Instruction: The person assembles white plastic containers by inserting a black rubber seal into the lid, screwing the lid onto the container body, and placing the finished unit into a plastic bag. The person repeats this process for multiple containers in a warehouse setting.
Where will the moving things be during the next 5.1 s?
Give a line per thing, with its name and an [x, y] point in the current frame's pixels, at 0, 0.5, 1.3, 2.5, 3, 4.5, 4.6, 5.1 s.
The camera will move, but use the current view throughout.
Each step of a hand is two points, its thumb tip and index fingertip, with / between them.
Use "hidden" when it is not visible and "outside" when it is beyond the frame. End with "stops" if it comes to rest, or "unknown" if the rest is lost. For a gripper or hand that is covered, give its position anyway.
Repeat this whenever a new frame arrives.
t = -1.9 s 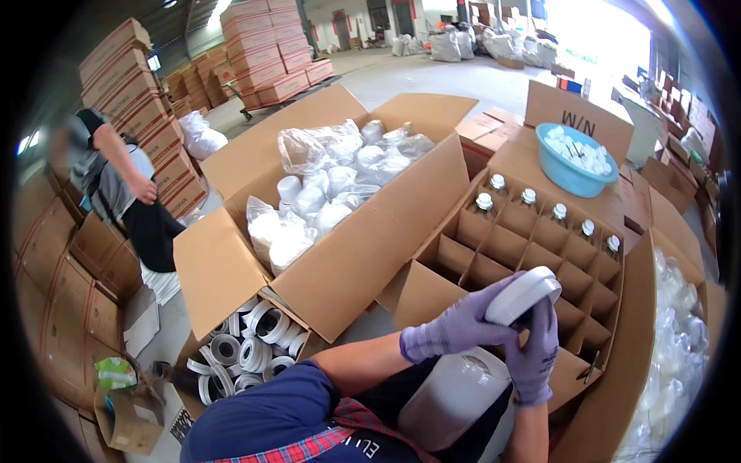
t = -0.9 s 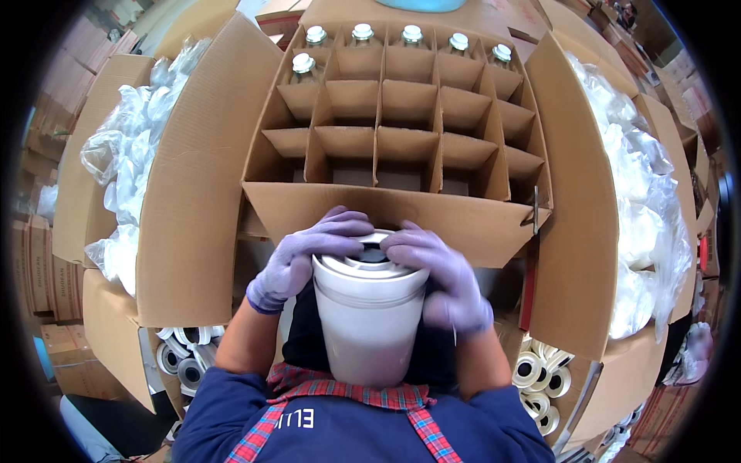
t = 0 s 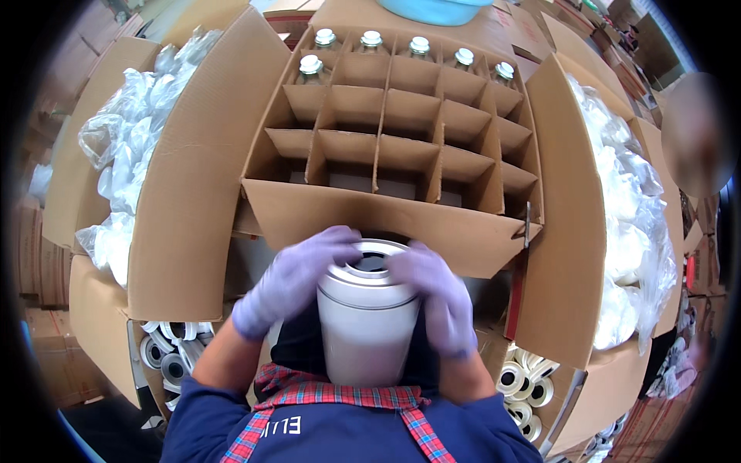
grey-white thermos body: [366, 333] [363, 331] [376, 331] [392, 355] [357, 372] [367, 390] [368, 385] [349, 289]
grey-white round base lid: [369, 269] [374, 265] [389, 265] [412, 338] [381, 382] [402, 420] [409, 416] [350, 237]
metal pronged wrench: [526, 226] [526, 226] [526, 226] [526, 226] [538, 204] [412, 440] [417, 437] [514, 195]
left hand: [335, 267]/[352, 252] [336, 246]/[359, 225] [344, 232]/[370, 206] [366, 394]/[354, 325] [327, 358]/[372, 324] [338, 406]/[371, 358] [338, 414]/[361, 366] [317, 324]/[313, 271]
right hand: [415, 301]/[394, 274] [384, 331]/[392, 263] [425, 284]/[422, 225] [417, 368]/[411, 326] [542, 219]/[542, 215] [425, 439]/[426, 431] [421, 439]/[422, 429] [524, 209]/[533, 201]

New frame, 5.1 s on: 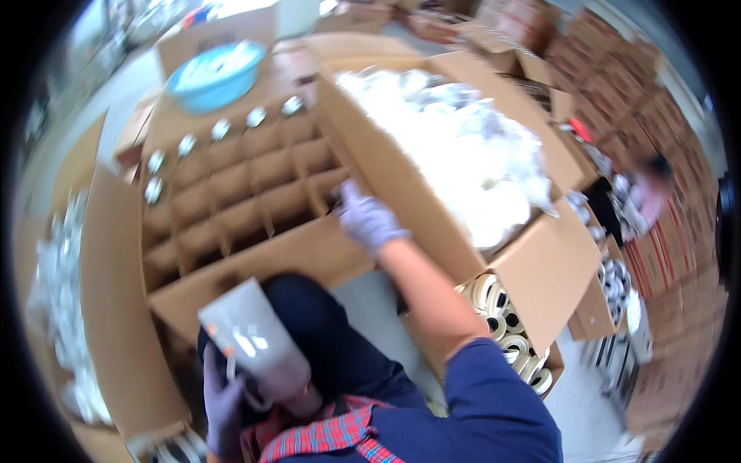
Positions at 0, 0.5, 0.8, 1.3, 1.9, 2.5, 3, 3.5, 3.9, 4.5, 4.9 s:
grey-white thermos body: [261, 345] [273, 336] [285, 348] [277, 334] [278, 343] stops
metal pronged wrench: [338, 201] [322, 215] hidden hidden hidden [341, 224] stops
clear plastic bag: hidden hidden hidden hidden hidden [437, 105] [385, 71] [237, 169] [168, 207] [235, 277] [243, 311]
left hand: [244, 376]/[221, 341] [250, 366]/[228, 363] [259, 366]/[251, 369] [78, 346]/[64, 342] [104, 320]/[85, 293] [185, 369]/[175, 352] [180, 347]/[174, 331] [200, 222]/[191, 196] [135, 271]/[112, 219] [211, 324]/[215, 310] [242, 394]/[219, 366]
right hand: [343, 205]/[350, 194] [320, 230]/[327, 197] [279, 278]/[273, 242] [265, 293]/[260, 269] [293, 155]/[293, 124] [444, 89]/[453, 76] [389, 39]/[390, 35] [250, 25]/[256, 4] [189, 222]/[194, 203] [268, 287]/[260, 274] [306, 338]/[301, 325]

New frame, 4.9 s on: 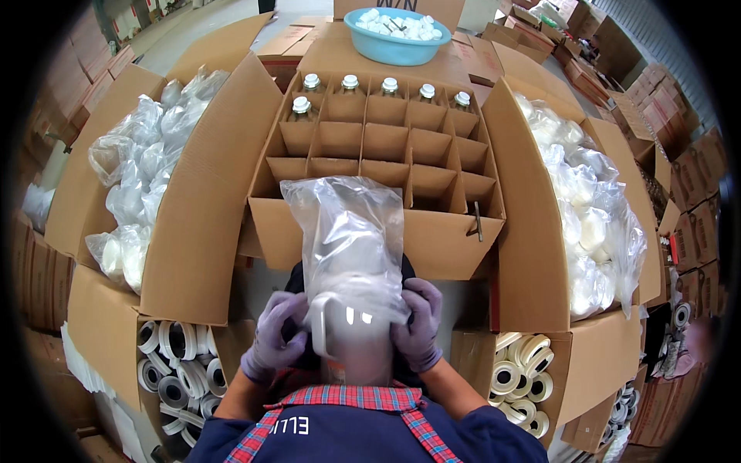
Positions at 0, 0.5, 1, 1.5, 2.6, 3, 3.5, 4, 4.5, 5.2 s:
grey-white thermos body: [355, 318] [358, 334] [383, 326] [613, 165] [579, 162] hidden hidden hidden hidden hidden
clear plastic bag: [351, 255] [361, 311] [392, 300] [612, 166] [579, 162] hidden hidden hidden hidden hidden
cream thermos body: hidden hidden hidden hidden hidden [563, 114] [336, 302] [348, 273] [359, 306] [429, 364]
silver glass thermos liner: [301, 111] [301, 111] [301, 111] [301, 111] [301, 111] [301, 111] [301, 111] [298, 113] [367, 220] hidden
left hand: [305, 330]/[303, 295] [307, 407]/[313, 397] [337, 338]/[346, 329] [356, 298]/[369, 285] [325, 272]/[331, 257] [328, 271]/[323, 241] [354, 285]/[342, 282] [273, 204]/[292, 196] [338, 232]/[334, 193] [360, 373]/[358, 311]
right hand: [399, 309]/[405, 296] [400, 408]/[388, 404] [359, 309]/[349, 297] [585, 142]/[583, 140] [519, 107]/[523, 110] [598, 80]/[589, 69] [359, 173]/[352, 162] [298, 114]/[296, 97] [359, 198]/[365, 159] [471, 379]/[468, 361]

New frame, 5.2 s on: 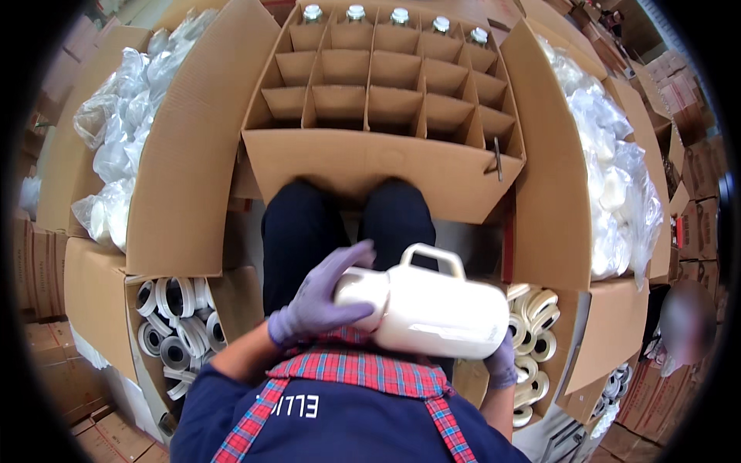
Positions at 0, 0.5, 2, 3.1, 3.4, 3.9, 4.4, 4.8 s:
cream thermos body: [440, 313] [431, 314] [461, 313] [442, 290] [435, 252] [344, 250] [329, 229] [329, 229]
cream thermos cup cap: [361, 299] [315, 302] hidden [352, 270] [347, 269] [352, 326] [360, 328] [360, 328]
cream round base lid: hidden hidden hidden hidden hidden hidden [514, 327] [407, 237]
left hand: [368, 322]/[366, 251] [321, 279]/[328, 280] [453, 361]/[475, 303] [353, 253]/[367, 249] [330, 293]/[333, 244] [308, 201]/[320, 192] [260, 224]/[274, 184] [404, 302]/[402, 232]
right hand: [482, 332]/[480, 311] [475, 301]/[467, 285] unknown

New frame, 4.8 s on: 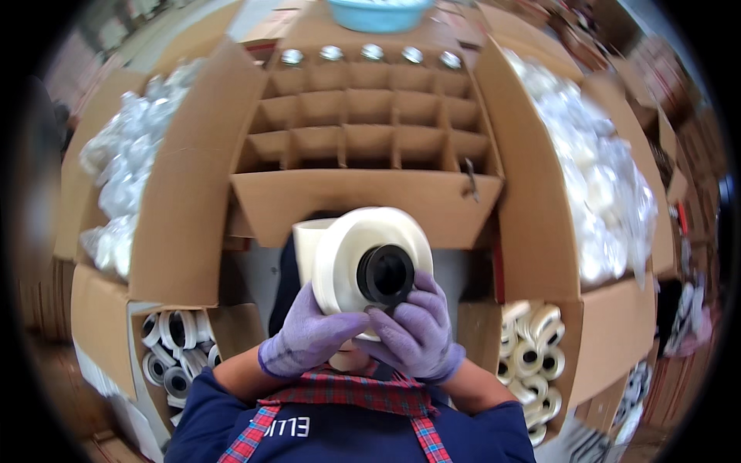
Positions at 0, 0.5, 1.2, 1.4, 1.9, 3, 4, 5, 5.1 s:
metal pronged wrench: [470, 181] [470, 181] [470, 181] [470, 181] [470, 181] [470, 181] [470, 181] [382, 358] [379, 361]
cream thermos body: [313, 255] [313, 255] [313, 255] [344, 290] [343, 286] [343, 284] [327, 333] [339, 359] [337, 360]
cream round base lid: [370, 266] [295, 211] [331, 202] [332, 206] [335, 205] [337, 211] [343, 334] [374, 371] [371, 373]
black round seal: [386, 274] [310, 215] [324, 206] [328, 204] [335, 199] [337, 206] [340, 335] [377, 376] [373, 378]
left hand: [369, 326]/[369, 263] [310, 276]/[279, 206] [298, 229]/[326, 184] [302, 227]/[326, 195] [300, 200]/[316, 194] [300, 203]/[309, 192] [329, 293]/[343, 294] [355, 312]/[360, 310] [353, 316]/[355, 312]
right hand: [383, 332]/[380, 316] [358, 242]/[332, 213] [364, 189]/[352, 174] [369, 214]/[347, 199] [359, 215]/[361, 176] [354, 229]/[357, 183] [356, 385]/[328, 335] [397, 399]/[380, 385] [390, 408]/[378, 391]

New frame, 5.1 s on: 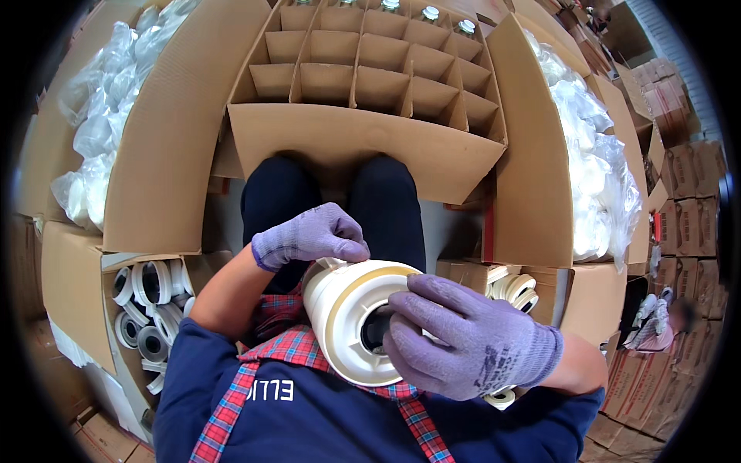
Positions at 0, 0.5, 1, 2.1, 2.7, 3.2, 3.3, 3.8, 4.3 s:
metal pronged wrench: [390, 310] [413, 297] [462, 304] [523, 149] hidden hidden hidden hidden [487, 142]
cream thermos body: [336, 310] [345, 306] [353, 298] [359, 238] [355, 201] [348, 217] [337, 220] [348, 243] [348, 243]
cream thermos cup cap: hidden hidden hidden hidden [448, 189] [356, 158] [341, 162] [349, 164] [349, 164]
cream round base lid: [376, 324] [396, 318] [411, 304] [374, 198] hidden hidden hidden hidden hidden
black round seal: [379, 330] [395, 323] [414, 305] [375, 195] hidden hidden hidden hidden hidden
clear plastic bag: hidden hidden hidden hidden hidden hidden hidden outside [346, 19]
left hand: [362, 261]/[359, 257] [357, 260]/[357, 255] [352, 260]/[349, 254] [317, 264]/[293, 212] [378, 228]/[352, 212] [94, 130]/[79, 131] [90, 141]/[79, 149] outside [338, 39]/[323, 31]
right hand: [413, 360]/[404, 342] [423, 345]/[407, 329] [456, 315]/[456, 299] [520, 136]/[515, 146] [477, 149]/[468, 136] [366, 144]/[371, 135] [369, 146]/[374, 133] outside [396, 52]/[406, 31]

